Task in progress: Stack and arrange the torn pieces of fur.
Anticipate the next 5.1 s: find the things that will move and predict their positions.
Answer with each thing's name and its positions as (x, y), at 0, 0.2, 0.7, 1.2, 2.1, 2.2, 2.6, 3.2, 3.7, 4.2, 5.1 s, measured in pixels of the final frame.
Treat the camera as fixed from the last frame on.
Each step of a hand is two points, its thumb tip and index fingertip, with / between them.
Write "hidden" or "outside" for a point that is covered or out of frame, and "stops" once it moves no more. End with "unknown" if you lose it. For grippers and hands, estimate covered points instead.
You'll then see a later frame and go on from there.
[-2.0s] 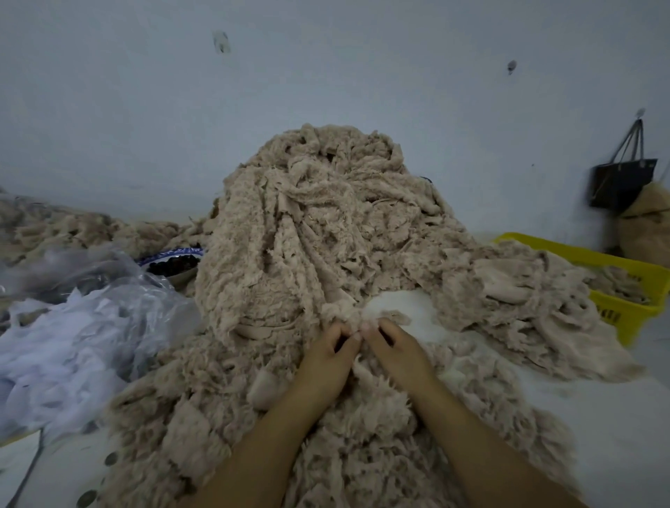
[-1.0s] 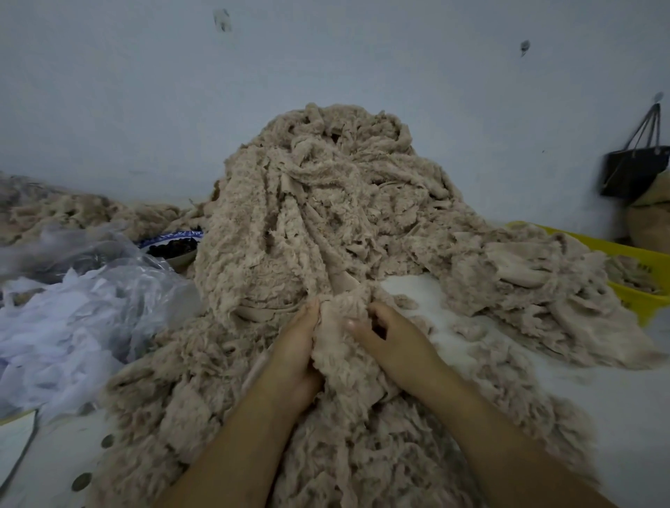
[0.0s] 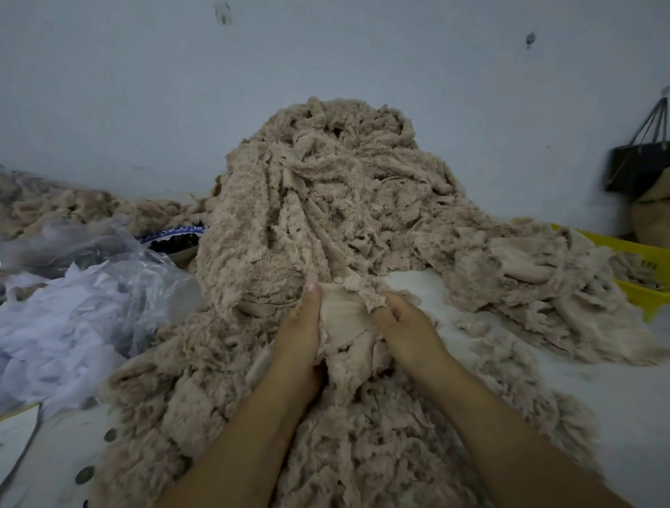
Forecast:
small beige fur piece: (340, 312) (334, 303) (340, 293) (306, 292) (321, 299) (317, 299) (310, 299) (352, 303) (325, 342) (355, 301) (350, 329)
beige fur piece with smooth backing: (354, 361) (366, 339) (388, 346) (411, 374) stops
left hand: (317, 278)/(342, 309) (339, 286)/(359, 296) (320, 284)/(330, 308) (297, 278)/(326, 281) (308, 278)/(332, 275) (300, 276)/(322, 266) (267, 268)/(279, 289) (339, 293)/(349, 312) (327, 285)/(351, 318) (289, 300)/(301, 302) (303, 276)/(318, 294)
right hand: (371, 306)/(368, 320) (382, 292)/(367, 291) (409, 273)/(390, 287) (394, 276)/(362, 322) (339, 341)/(351, 340) (340, 337)/(350, 335) (389, 307)/(384, 306) (400, 292)/(400, 301) (352, 323)/(354, 296) (422, 275)/(406, 292) (389, 284)/(374, 295)

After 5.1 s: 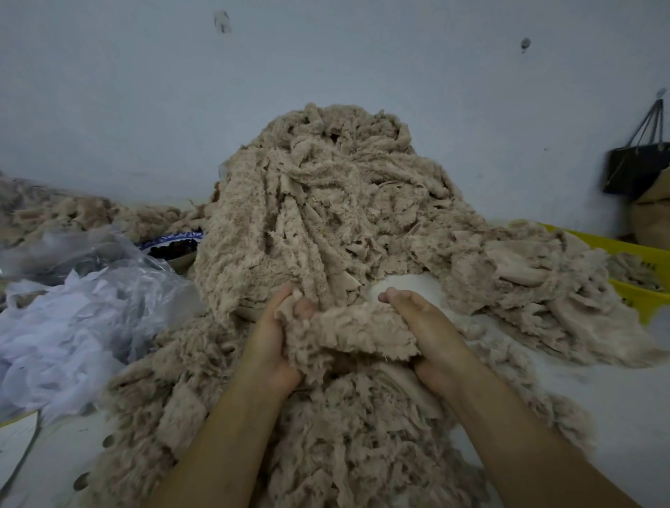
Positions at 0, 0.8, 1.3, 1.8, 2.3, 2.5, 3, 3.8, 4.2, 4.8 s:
small beige fur piece: (345, 333) (348, 331) (531, 231) stops
beige fur piece with smooth backing: (403, 382) (402, 377) (402, 374) (353, 325) (355, 329) (362, 354) (341, 346) (357, 330) (335, 329) (308, 290)
left hand: (300, 281)/(314, 299) (340, 290)/(373, 293) (387, 349)/(377, 361) (320, 283)/(362, 303) (330, 300)/(342, 290) (357, 313)/(366, 309) (319, 284)/(337, 297) (331, 287)/(342, 294) (272, 285)/(292, 280) (258, 294)/(281, 281)
right hand: (385, 288)/(371, 298) (340, 328)/(338, 311) (375, 301)/(377, 325) (371, 295)/(383, 318) (370, 284)/(357, 309) (358, 305)/(361, 324) (357, 305)/(372, 327) (390, 289)/(400, 308) (428, 293)/(430, 300) (373, 298)/(392, 321)

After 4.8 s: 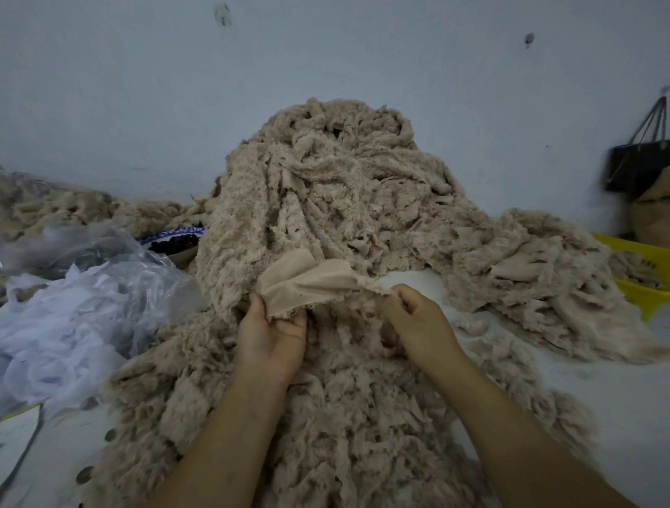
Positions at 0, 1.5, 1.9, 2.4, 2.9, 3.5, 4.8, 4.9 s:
beige fur piece with smooth backing: (312, 285) (372, 327) (349, 316) (354, 328) (371, 345) (322, 304) (536, 210) (529, 225)
left hand: (261, 289)/(284, 276) (366, 291)/(368, 302) (306, 276)/(336, 286) (323, 278)/(351, 297) (381, 311)/(369, 330) (309, 279)/(336, 280) (324, 304)/(338, 302) (323, 298)/(342, 301)
right hand: (376, 293)/(395, 316) (382, 277)/(366, 297) (404, 262)/(394, 300) (378, 274)/(365, 305) (372, 283)/(379, 313) (326, 327)/(334, 338) (396, 286)/(383, 291) (378, 294)/(366, 302)

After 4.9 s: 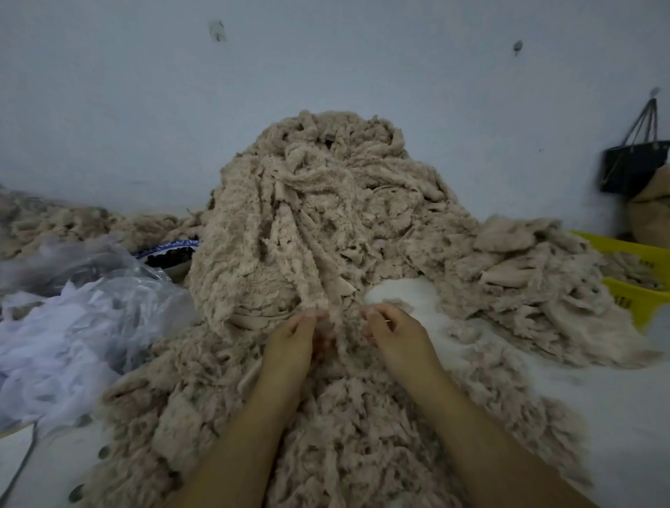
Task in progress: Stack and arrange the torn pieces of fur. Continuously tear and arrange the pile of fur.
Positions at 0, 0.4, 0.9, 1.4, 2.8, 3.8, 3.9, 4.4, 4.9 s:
ragged beige fur piece: (340, 340) (377, 340) (330, 353) (350, 340) (372, 312) (356, 312) (352, 321) (351, 355) (328, 337)
left hand: (314, 310)/(333, 313) (395, 364)/(402, 397) (291, 300)/(317, 305) (348, 310)/(366, 310) (345, 322)/(350, 332) (383, 340)/(371, 322) (359, 325)/(361, 331) (346, 314)/(357, 318) (309, 297)/(328, 297)
right hand: (369, 304)/(357, 313) (367, 297)/(354, 312) (316, 337)/(353, 364) (354, 301)/(330, 310) (406, 275)/(385, 275) (380, 286)/(358, 298) (386, 287)/(364, 284) (355, 300)/(341, 314) (431, 282)/(413, 319)

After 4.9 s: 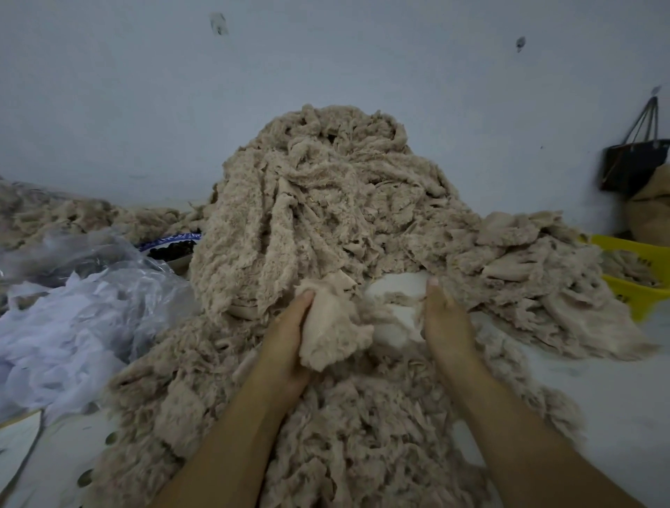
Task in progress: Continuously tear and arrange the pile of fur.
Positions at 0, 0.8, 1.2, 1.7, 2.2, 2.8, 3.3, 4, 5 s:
ragged beige fur piece: (333, 327) (358, 301) (361, 307) (363, 305) (369, 309) (343, 301) (363, 325) (345, 308) (322, 290)
left hand: (315, 288)/(333, 288) (329, 299)/(345, 295) (334, 299)/(345, 297) (334, 303)/(340, 296) (321, 296)/(344, 295) (341, 306)/(354, 302) (321, 301)/(348, 302) (320, 293)/(349, 292) (277, 275)/(300, 269)
right hand: (434, 274)/(416, 311) (398, 287)/(389, 311) (408, 289)/(385, 294) (392, 313)/(385, 300) (415, 284)/(400, 284) (348, 321)/(353, 317) (405, 289)/(401, 305) (365, 290)/(371, 314) (389, 275)/(376, 305)

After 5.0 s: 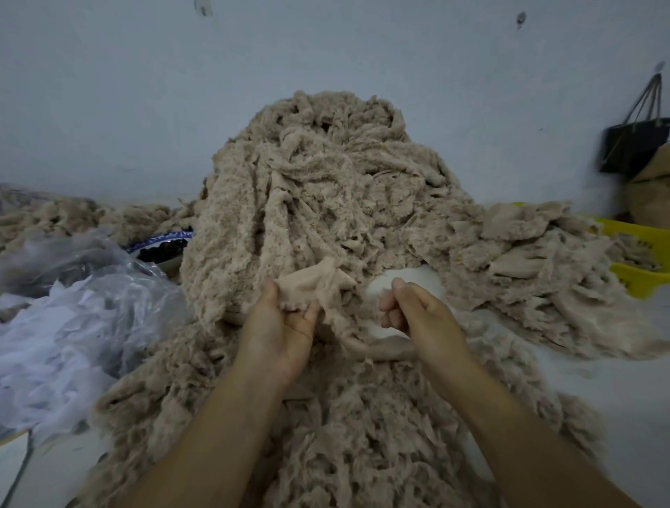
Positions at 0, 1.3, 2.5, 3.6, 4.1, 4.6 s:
ragged beige fur piece: (319, 293) (374, 331) (353, 338) (489, 228) stops
large beige fur sheet: (277, 229) (277, 229) (277, 229) (290, 243) (285, 239) (283, 237)
left hand: (271, 280)/(296, 272) (365, 314)/(379, 310) (346, 293)/(363, 306) (390, 333)/(387, 331) (308, 316)/(315, 295) (305, 309)/(317, 285)
right hand: (391, 279)/(378, 311) (405, 276)/(382, 292) (351, 303)/(342, 300) (398, 286)/(380, 297) (399, 271)/(379, 275) (414, 277)/(397, 286)

